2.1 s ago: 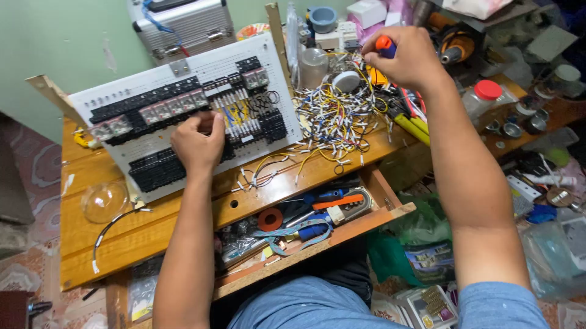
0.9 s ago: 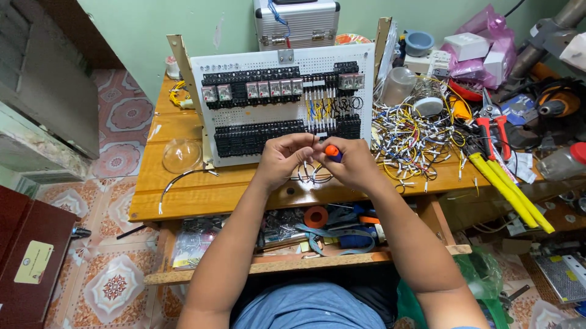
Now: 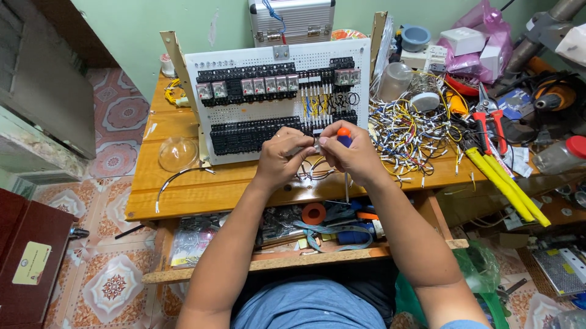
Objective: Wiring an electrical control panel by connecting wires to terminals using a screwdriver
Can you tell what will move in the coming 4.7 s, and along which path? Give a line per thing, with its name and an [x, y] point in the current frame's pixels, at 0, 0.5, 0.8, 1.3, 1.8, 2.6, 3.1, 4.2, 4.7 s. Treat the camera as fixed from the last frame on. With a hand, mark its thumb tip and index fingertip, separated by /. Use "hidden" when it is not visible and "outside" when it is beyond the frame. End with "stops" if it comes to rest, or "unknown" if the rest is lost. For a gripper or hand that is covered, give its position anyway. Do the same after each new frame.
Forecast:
orange and blue screwdriver: [345, 146] [348, 144] [341, 151] [338, 159] [346, 148] [350, 144] stops
short black wire with white ends: [316, 143] [318, 147] [314, 154] [313, 155] [318, 148] stops
left hand: [313, 148]/[315, 141] [312, 147]/[319, 144] [309, 156]/[316, 158] [309, 156]/[314, 160] [313, 147]/[317, 141] stops
right hand: [321, 142]/[322, 137] [327, 144]/[324, 137] [328, 154]/[321, 151] [323, 154]/[320, 158] [327, 146]/[321, 143] [327, 146]/[324, 138] [325, 149]/[322, 142] [330, 142]/[330, 131] [329, 142]/[327, 132]

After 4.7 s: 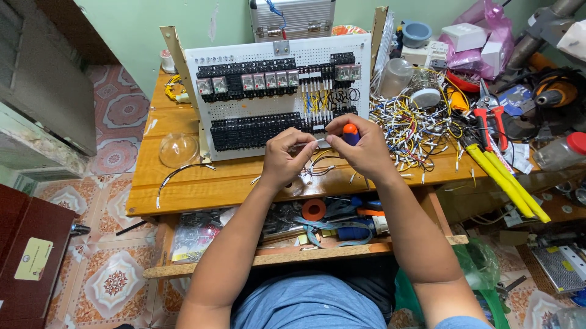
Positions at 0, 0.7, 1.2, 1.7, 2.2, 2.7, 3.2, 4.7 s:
orange and blue screwdriver: [352, 138] [335, 146] [344, 138] [348, 136] [349, 135] [347, 136] [344, 137] [330, 96]
short black wire with white ends: [320, 141] [311, 139] [311, 134] [299, 107] [298, 99] stops
left hand: [315, 142]/[315, 140] [308, 132]/[307, 129] [312, 137]/[308, 136] [295, 110]/[291, 112] [296, 103]/[292, 103] [301, 102]/[299, 101] stops
right hand: [330, 138]/[328, 127] [318, 151]/[316, 147] [326, 135]/[324, 130] [329, 132]/[327, 126] [329, 132]/[329, 127] [327, 133]/[327, 128] [325, 135]/[324, 130] [324, 100]/[329, 92]

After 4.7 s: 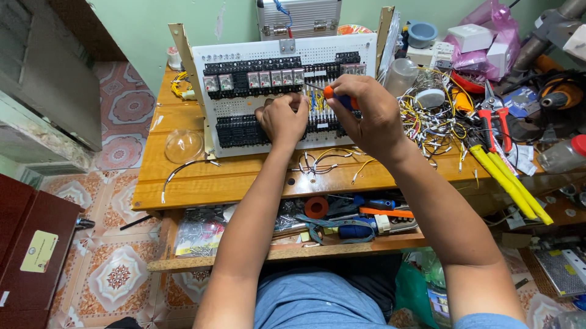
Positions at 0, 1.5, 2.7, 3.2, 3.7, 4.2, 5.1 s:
orange and blue screwdriver: [335, 95] [320, 81] [325, 83] [326, 82] [327, 82] [325, 84] [318, 87]
right hand: [329, 99]/[334, 92] [317, 77]/[317, 74] [313, 79]/[318, 76] [312, 76]/[319, 75] [313, 78]/[318, 75] [319, 78]/[319, 77] [330, 97]/[319, 79]

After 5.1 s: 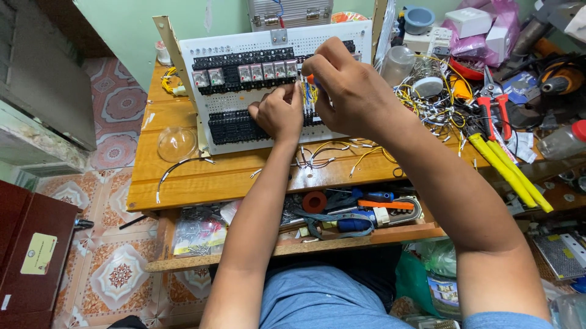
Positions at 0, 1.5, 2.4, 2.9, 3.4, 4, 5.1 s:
orange and blue screwdriver: [312, 80] [313, 77] [313, 81] [314, 88] [352, 113] [325, 124] [325, 124]
short black wire with white ends: [299, 86] [296, 87] [297, 86] [297, 89] [300, 94] [302, 98] [302, 99]
left hand: [298, 82]/[296, 89] [297, 82]/[295, 91] [296, 81]/[295, 91] [297, 92]/[296, 89] [299, 99]/[297, 89] [300, 101]/[298, 90] [300, 105]/[298, 94]
right hand: [324, 89]/[313, 71] [298, 80]/[317, 62] [308, 82]/[317, 72] [310, 85]/[321, 80] [332, 111]/[342, 111] [308, 118]/[308, 119] [307, 117]/[306, 115]

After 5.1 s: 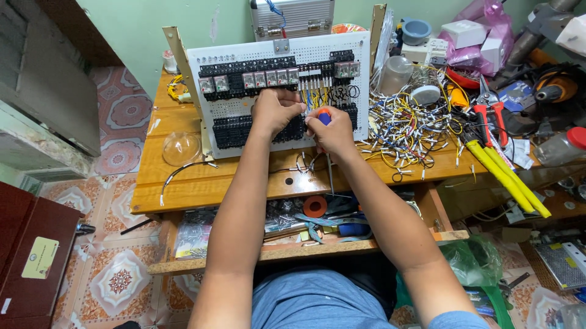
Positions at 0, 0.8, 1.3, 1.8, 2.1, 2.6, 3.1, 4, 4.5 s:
orange and blue screwdriver: [325, 128] [335, 128] [360, 139] [339, 144] [333, 147] [316, 141] [317, 137] [321, 138] [325, 139]
right hand: [307, 122]/[307, 120] [317, 116]/[313, 116] [362, 117]/[357, 117] [334, 154]/[340, 144] [325, 157]/[331, 146] [314, 155]/[311, 149] [320, 148]/[318, 144] [324, 145]/[323, 145] [325, 146]/[325, 144]

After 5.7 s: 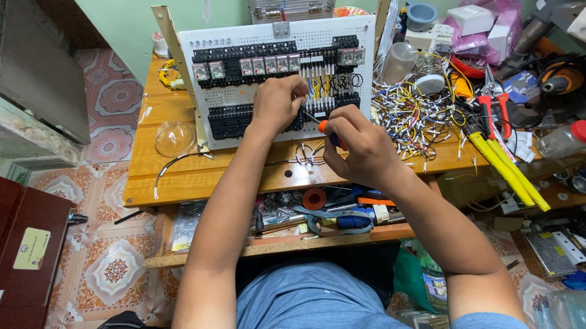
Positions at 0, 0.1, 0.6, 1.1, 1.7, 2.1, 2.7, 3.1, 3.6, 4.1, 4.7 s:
orange and blue screwdriver: [327, 130] [327, 129] [326, 130] [327, 130] [327, 130] [327, 129] [326, 130] [324, 131] [319, 128] [317, 121] [317, 119]

